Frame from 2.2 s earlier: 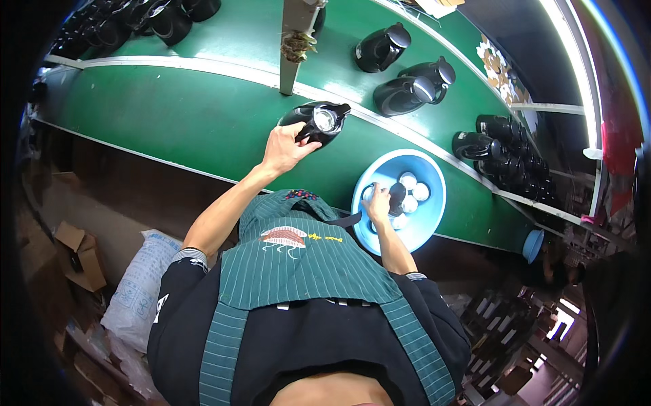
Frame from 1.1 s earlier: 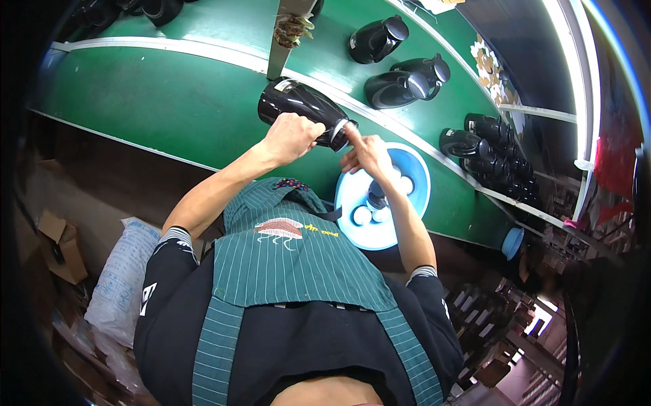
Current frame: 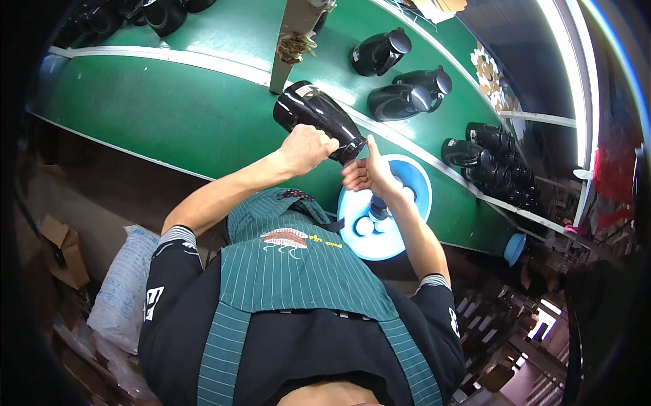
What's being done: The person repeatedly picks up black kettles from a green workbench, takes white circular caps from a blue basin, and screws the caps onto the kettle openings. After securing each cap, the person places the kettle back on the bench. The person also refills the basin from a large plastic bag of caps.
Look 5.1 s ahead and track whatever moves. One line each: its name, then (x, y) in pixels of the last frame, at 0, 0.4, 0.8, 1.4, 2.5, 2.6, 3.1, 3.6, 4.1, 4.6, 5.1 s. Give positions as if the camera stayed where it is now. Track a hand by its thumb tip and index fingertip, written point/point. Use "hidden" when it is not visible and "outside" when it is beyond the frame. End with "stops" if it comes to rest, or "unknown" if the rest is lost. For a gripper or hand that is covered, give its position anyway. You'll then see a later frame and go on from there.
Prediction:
black kettle: (315, 119) (314, 115) (346, 98) (366, 77) (363, 83) stops
black kettle: (318, 16) (318, 16) (318, 16) (318, 16) (178, 82) (188, 130) (235, 193) (244, 143) (253, 133) (264, 130) (311, 127)
black and white cap: (353, 150) (355, 142) (371, 126) (380, 69) (383, 74) stops
black and white cap: hidden hidden hidden (392, 184) (319, 154) (281, 146) (253, 190) (288, 153) (301, 150) (308, 147) (349, 152)
left hand: (324, 153)/(322, 149) (327, 150)/(325, 148) (336, 127)/(334, 126) (355, 92)/(345, 75) (220, 75)/(209, 74) (223, 130)/(217, 125) (257, 186)/(246, 173) (266, 155)/(262, 147) (278, 154)/(271, 148) (284, 155)/(278, 146) (315, 165)/(312, 164)
right hand: (357, 145)/(349, 167) (342, 156)/(360, 130) (387, 139)/(364, 147) (367, 198)/(384, 183) (317, 163)/(338, 129) (289, 157)/(303, 116) (293, 175)/(265, 167) (303, 162)/(287, 127) (310, 160)/(302, 125) (305, 162)/(317, 124) (362, 137)/(338, 170)

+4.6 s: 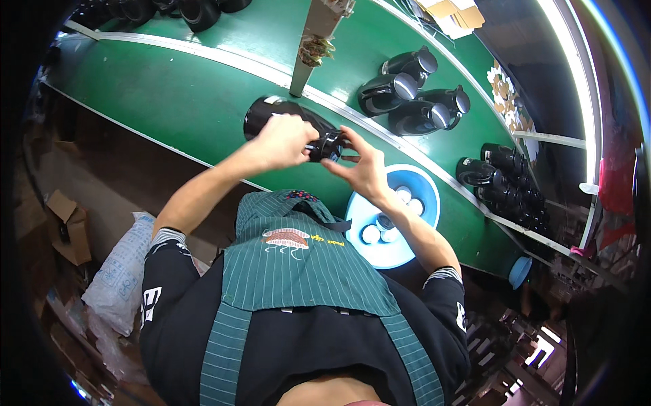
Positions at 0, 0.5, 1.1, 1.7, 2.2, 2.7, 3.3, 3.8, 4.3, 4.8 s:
blue plastic basin: (393, 216) (393, 216) (393, 216) (390, 215) (293, 170) (232, 130) (242, 132) stops
black kettle: (290, 127) (333, 130) (344, 104) (364, 57) (368, 63) stops
black kettle: outside outside outside outside outside outside outside outside (197, 44) (138, 49)
black and white cap: (333, 144) (368, 156) (374, 110) (380, 47) (385, 50) stops
black and white cap: hidden hidden hidden (383, 220) (296, 176) (199, 138) (223, 133) (227, 108) (189, 31) (139, 45)
left hand: (305, 154)/(301, 145) (334, 168)/(331, 166) (351, 129)/(341, 127) (368, 77)/(356, 65) (228, 160)/(230, 162) (166, 173)/(172, 169) (173, 105)/(177, 97) (254, 8)/outside (206, 42)/(200, 39) (144, 70)/(147, 57)
right hand: (326, 162)/(340, 127) (381, 145)/(355, 176) (364, 154)/(369, 152) (368, 250)/(368, 248) (305, 220)/(312, 212) (224, 166)/(231, 171) (227, 134)/(252, 132) (238, 116)/(256, 117) (196, 51)/(235, 41) (155, 74)/(174, 36)

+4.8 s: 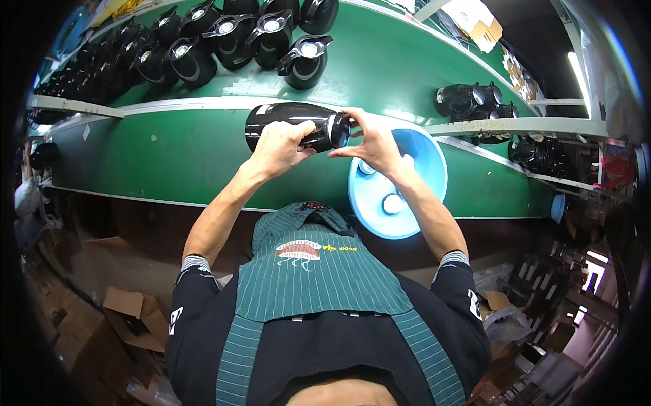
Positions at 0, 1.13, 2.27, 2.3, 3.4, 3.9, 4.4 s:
black kettle: (293, 127) (308, 120) (359, 39) stops
black kettle: (305, 61) (305, 61) (310, 61) (308, 63) (294, 122) (285, 138) (280, 171)
black and white cap: (340, 130) (350, 153) (371, 24) stops
black and white cap: (366, 166) (366, 166) (366, 166) (366, 166) (333, 123) (325, 142) (316, 168)
left hand: (309, 151)/(309, 135) (315, 165)/(316, 165) (306, 78)/(293, 64) (306, 80)/(293, 69) (304, 144)/(301, 131) (297, 150)/(300, 139) (289, 177)/(295, 160)
right hand: (335, 155)/(342, 110) (362, 132)/(339, 169) (367, 61)/(381, 43) (368, 69)/(380, 52) (329, 143)/(343, 111) (347, 153)/(322, 133) (341, 178)/(313, 167)

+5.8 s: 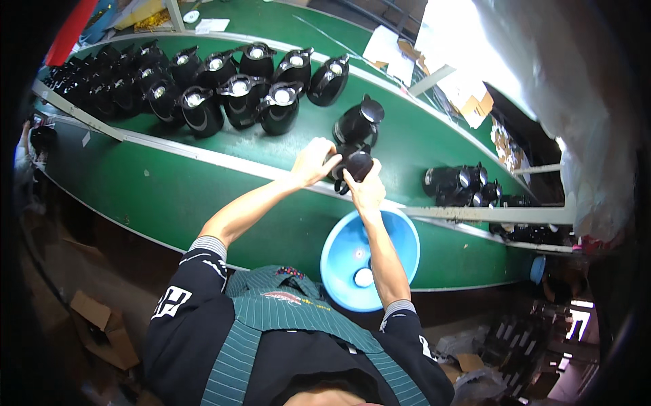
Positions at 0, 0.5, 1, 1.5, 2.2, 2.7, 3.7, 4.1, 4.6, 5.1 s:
black kettle: (350, 165) (349, 150) stops
black kettle: (329, 80) (324, 91) (288, 169) (275, 210) (274, 215) (274, 214) (270, 207) (271, 208) (264, 203) (273, 198)
black and white cap: (359, 163) (363, 140) stops
black and white cap: (373, 225) (373, 225) (373, 225) (377, 222) (309, 229) (309, 230) (308, 232) (310, 230) (307, 227) (311, 225)
left hand: (340, 160)/(332, 152) (331, 109)/(323, 104) (293, 175)/(279, 174) (279, 229)/(266, 223) (287, 239)/(279, 231) (292, 239)/(285, 228) (286, 236)/(283, 227) (290, 236)/(286, 229) (283, 230)/(283, 222) (293, 227)/(290, 227)
right hand: (344, 171)/(374, 160) (362, 177)/(380, 165) (357, 243)/(381, 227) (366, 217)/(388, 217) (304, 247)/(314, 213) (312, 245)/(313, 215) (318, 215)/(315, 224) (304, 245)/(321, 212) (320, 210)/(311, 234) (309, 219)/(314, 216)

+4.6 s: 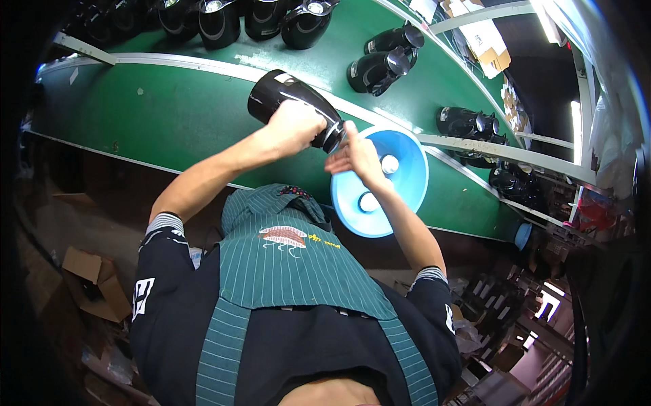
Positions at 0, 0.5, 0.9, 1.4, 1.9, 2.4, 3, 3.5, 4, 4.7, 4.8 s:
black kettle: (293, 107) (302, 103) (332, 88) (349, 21) (357, 25) stops
black kettle: (306, 22) (306, 22) (306, 22) (306, 22) (300, 35) (297, 99) (289, 118) (291, 109) (294, 118) (313, 85) (327, 75)
black and white cap: (336, 138) (342, 135) (352, 116) (357, 7) (373, 13) stops
black and white cap: (389, 163) (389, 163) (389, 163) (383, 161) (388, 158) (337, 107) (331, 132) (332, 130) (333, 136) (334, 82) (344, 69)
left hand: (307, 139)/(309, 131) (317, 138)/(315, 138) (322, 120)/(321, 114) (353, 38)/(338, 31) (310, 51)/(293, 46) (301, 127)/(296, 116) (301, 140)/(297, 128) (301, 136)/(301, 127) (303, 145)/(303, 135) (310, 103)/(302, 96) (324, 92)/(311, 85)
right hand: (349, 122)/(332, 149) (337, 130)/(338, 130) (363, 130)/(336, 139) (375, 174)/(386, 152) (378, 153)/(395, 158) (325, 128)/(343, 104) (329, 150)/(337, 119) (326, 140)/(338, 118) (320, 154)/(339, 117) (351, 181)/(369, 180) (348, 208)/(373, 196)

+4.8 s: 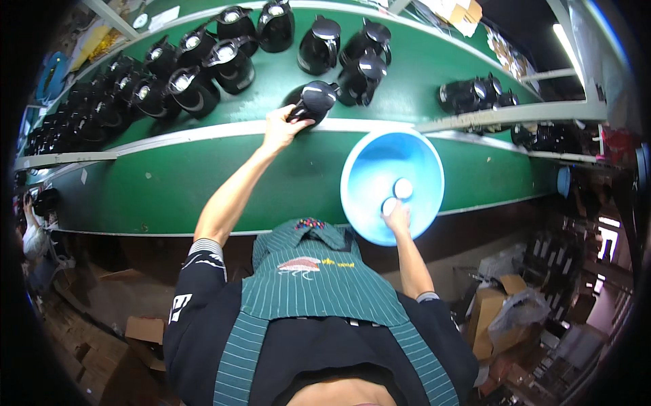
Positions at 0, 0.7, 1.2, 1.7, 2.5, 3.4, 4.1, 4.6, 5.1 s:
black kettle: (308, 105) (315, 80) stops
black kettle: (276, 26) (276, 26) (276, 53) (265, 137) (258, 166) (265, 155) (257, 110) (275, 36) (279, 39)
black kettle: (232, 66) (232, 66) (232, 66) (232, 66) (232, 66) (232, 66) (232, 66) (232, 66) (243, 80)
black and white cap: (318, 95) (323, 65) stops
black and white cap: (391, 207) (387, 199) (387, 157) (306, 148) (301, 177) (303, 175) (264, 98) (277, 19) (281, 22)
black and white cap: (403, 188) (403, 188) (403, 188) (403, 188) (403, 188) (403, 188) (394, 183) (389, 189) (393, 165)
left hand: (312, 121)/(298, 119) (281, 40)/(252, 23) (282, 56)/(273, 64) (285, 164)/(275, 156) (278, 177)/(272, 169) (289, 180)/(285, 175) (267, 124)/(255, 125) (282, 41)/(272, 51) (252, 81)/(244, 89)
right hand: (379, 217)/(400, 197) (378, 203)/(398, 197) (391, 164)/(397, 153) (311, 163)/(317, 118) (315, 180)/(305, 154) (301, 181)/(318, 144) (382, 182)/(400, 167) (387, 196)/(394, 178) (391, 161)/(400, 164)

